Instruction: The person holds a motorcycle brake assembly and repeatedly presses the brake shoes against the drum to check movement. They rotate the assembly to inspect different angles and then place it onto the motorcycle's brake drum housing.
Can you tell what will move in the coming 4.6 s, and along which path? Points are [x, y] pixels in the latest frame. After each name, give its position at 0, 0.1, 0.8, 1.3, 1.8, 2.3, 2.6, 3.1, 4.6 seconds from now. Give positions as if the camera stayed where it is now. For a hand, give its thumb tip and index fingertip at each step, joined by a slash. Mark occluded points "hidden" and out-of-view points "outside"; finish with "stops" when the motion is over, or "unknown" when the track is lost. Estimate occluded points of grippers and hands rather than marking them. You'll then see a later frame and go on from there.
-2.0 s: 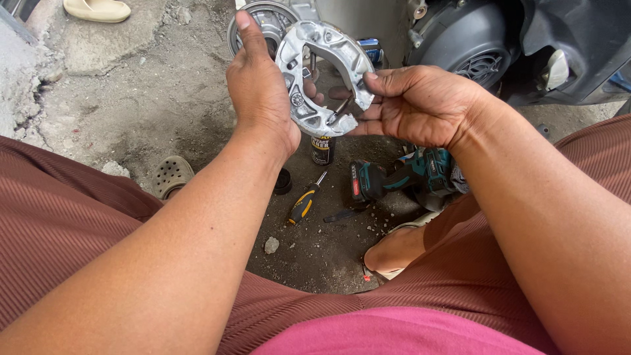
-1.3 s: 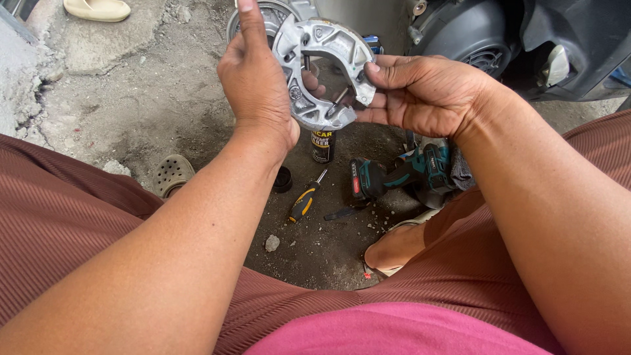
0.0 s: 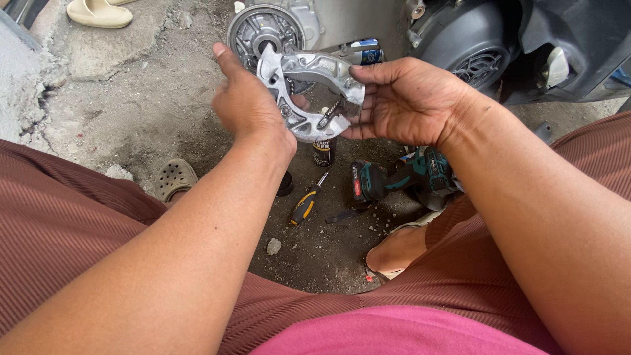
silver brake shoe assembly with springs: [312, 93] [312, 94] [323, 69] [317, 65] [320, 58] [320, 63] [319, 67] [319, 56] [314, 70]
left hand: [220, 43]/[266, 61] [219, 45]/[272, 54] [312, 75]/[297, 72] [327, 82]/[302, 62] [323, 79]/[310, 68] [323, 85]/[322, 76] [324, 85]/[319, 72] [321, 82]/[318, 65] [325, 95]/[320, 79]
right hand: [352, 66]/[331, 78] [350, 66]/[332, 75] [368, 55]/[355, 65] [368, 50]/[353, 55] [367, 47]/[342, 51] [367, 51]/[342, 57] [365, 48]/[345, 55] [367, 46]/[351, 60] [348, 74]/[333, 76]

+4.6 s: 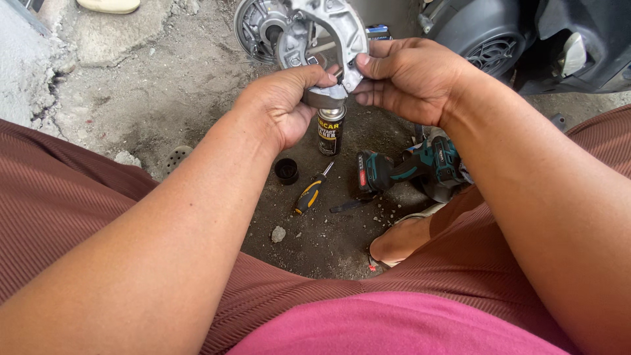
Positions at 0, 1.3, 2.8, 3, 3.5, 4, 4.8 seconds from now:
silver brake shoe assembly with springs: [321, 50] [327, 27] [330, 79] [309, 78] [337, 94] [352, 91] [358, 90]
left hand: [332, 76]/[328, 61] [319, 50]/[300, 11] [289, 3]/[323, 45] [270, 21]/[319, 42] [288, 41]/[341, 45] [326, 49]/[348, 54] [339, 64]/[330, 50]
right hand: [356, 54]/[341, 57] [385, 23]/[368, 28] [346, 98]/[349, 58] [324, 114]/[318, 56] [344, 63]/[357, 38] [354, 70]/[356, 52] [362, 57]/[350, 33]

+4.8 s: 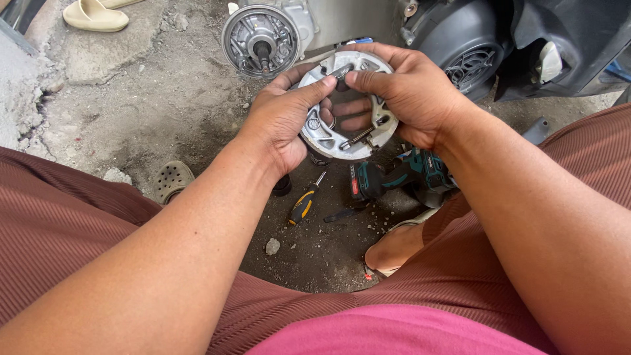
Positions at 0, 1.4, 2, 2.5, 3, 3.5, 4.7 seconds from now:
silver brake shoe assembly with springs: [348, 106] [350, 117] [347, 116] [349, 119] [350, 117] [352, 108] [350, 111]
left hand: [329, 81]/[320, 66] [332, 85]/[332, 85] [335, 87]/[343, 86] [332, 95]/[343, 84] [330, 96]/[338, 92] [327, 91]/[316, 73] [328, 87]/[320, 72]
right hand: [351, 75]/[339, 51] [340, 88]/[335, 68] [342, 90]/[336, 69] [342, 87]/[339, 67] [345, 83]/[339, 73] [349, 75]/[343, 59] [343, 84]/[340, 59]

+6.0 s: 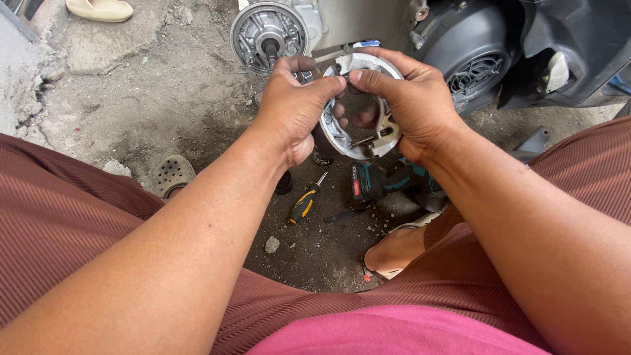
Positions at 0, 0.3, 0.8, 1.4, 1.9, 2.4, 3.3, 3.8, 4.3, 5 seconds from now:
left hand: [341, 85]/[314, 64] [341, 77]/[319, 52] [344, 77]/[310, 56] [339, 91]/[314, 61] [336, 70]/[331, 59] [340, 86]/[329, 62] [343, 84]/[348, 74] [334, 81]/[335, 80] [338, 82]/[306, 66] [336, 79]/[338, 72]

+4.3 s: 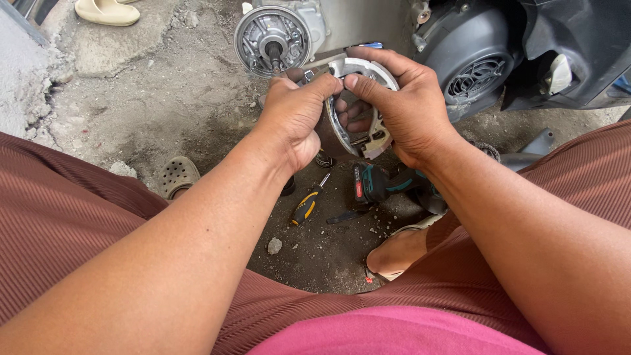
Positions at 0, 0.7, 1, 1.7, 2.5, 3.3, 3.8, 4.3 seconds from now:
silver brake shoe assembly with springs: [358, 107] [362, 105] [360, 105] [358, 88] [354, 93] [350, 93] [351, 97] [330, 190]
left hand: [340, 82]/[308, 67] [337, 79]/[340, 72] [332, 74]/[338, 73] [339, 54]/[333, 45] [342, 55]/[337, 46] [336, 63]/[330, 55] [343, 63]/[334, 56] [307, 159]/[316, 152]
right hand: [349, 82]/[346, 52] [367, 74]/[357, 58] [369, 72]/[356, 55] [376, 44]/[371, 24] [374, 44]/[361, 30] [369, 44]/[362, 27] [359, 46]/[356, 64] [326, 144]/[325, 155]

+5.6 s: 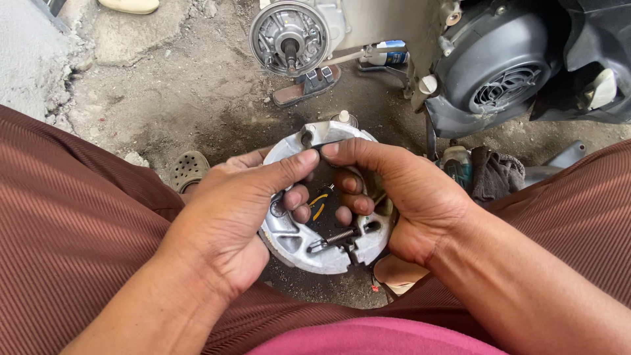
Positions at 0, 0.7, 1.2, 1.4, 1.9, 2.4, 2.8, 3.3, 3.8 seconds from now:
silver brake shoe assembly with springs: [327, 198] [329, 247] [343, 270] [342, 268] [347, 265] [347, 262] [346, 262] [346, 261] [346, 249]
left hand: [308, 154]/[305, 157] [323, 201]/[322, 192] [332, 229]/[326, 216] [333, 230]/[332, 214] [332, 232]/[331, 219] [354, 233]/[358, 235] [345, 231]/[348, 241] [346, 226]/[353, 233] [347, 205]/[351, 212]
right hand: [332, 149]/[340, 161] [328, 180]/[320, 213] [341, 215]/[338, 233] [341, 216]/[341, 230] [344, 214]/[343, 232] [348, 210]/[349, 232] [355, 212]/[349, 230] [360, 206]/[350, 225] [363, 158]/[343, 207]

